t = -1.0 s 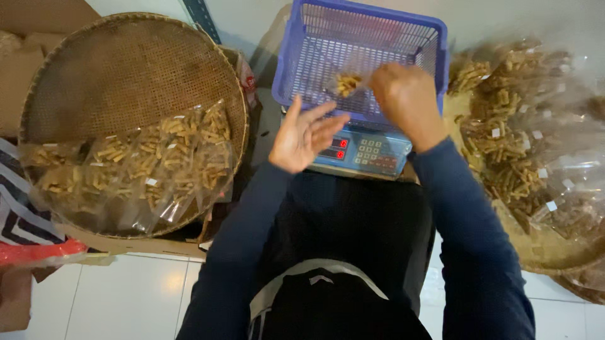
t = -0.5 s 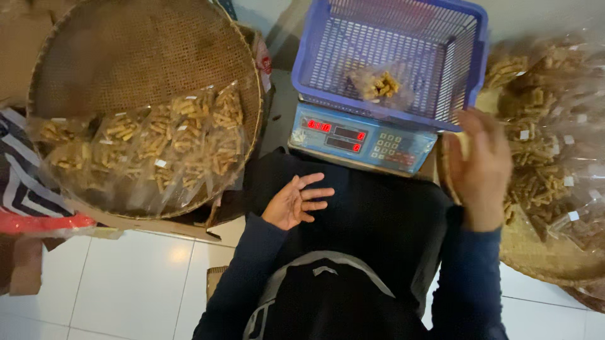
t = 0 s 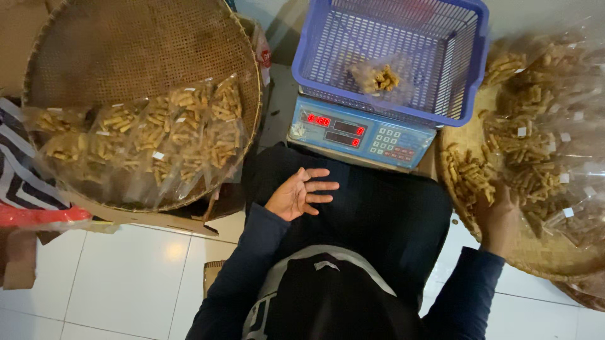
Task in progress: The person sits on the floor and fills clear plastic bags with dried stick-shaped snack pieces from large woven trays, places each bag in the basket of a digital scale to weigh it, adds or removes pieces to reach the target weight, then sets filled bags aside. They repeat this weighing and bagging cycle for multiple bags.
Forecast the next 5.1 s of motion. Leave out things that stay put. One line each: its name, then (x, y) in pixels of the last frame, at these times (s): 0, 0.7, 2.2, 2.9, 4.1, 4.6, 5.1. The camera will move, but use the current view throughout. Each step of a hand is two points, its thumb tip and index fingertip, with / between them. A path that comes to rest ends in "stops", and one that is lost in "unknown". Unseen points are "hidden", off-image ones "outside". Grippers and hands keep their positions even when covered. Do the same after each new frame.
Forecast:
clear bag of snack sticks: (381, 79) (381, 79) (65, 162) (83, 150) stops
clear bag of snack sticks: (513, 140) (513, 140) (513, 140) (513, 140) (511, 143) (475, 147) (530, 148)
left hand: (301, 168)/(326, 172) (332, 140)/(327, 122) (89, 129)/(76, 125) (303, 186)/(306, 178) (305, 185)/(307, 178) (305, 189)/(307, 181) (402, 181)/(433, 170)
right hand: (479, 193)/(495, 184) (472, 192)/(475, 194) (465, 196)/(471, 194) (566, 129)/(584, 118) (504, 150)/(532, 142) (469, 163)/(471, 156) (580, 148)/(569, 146)

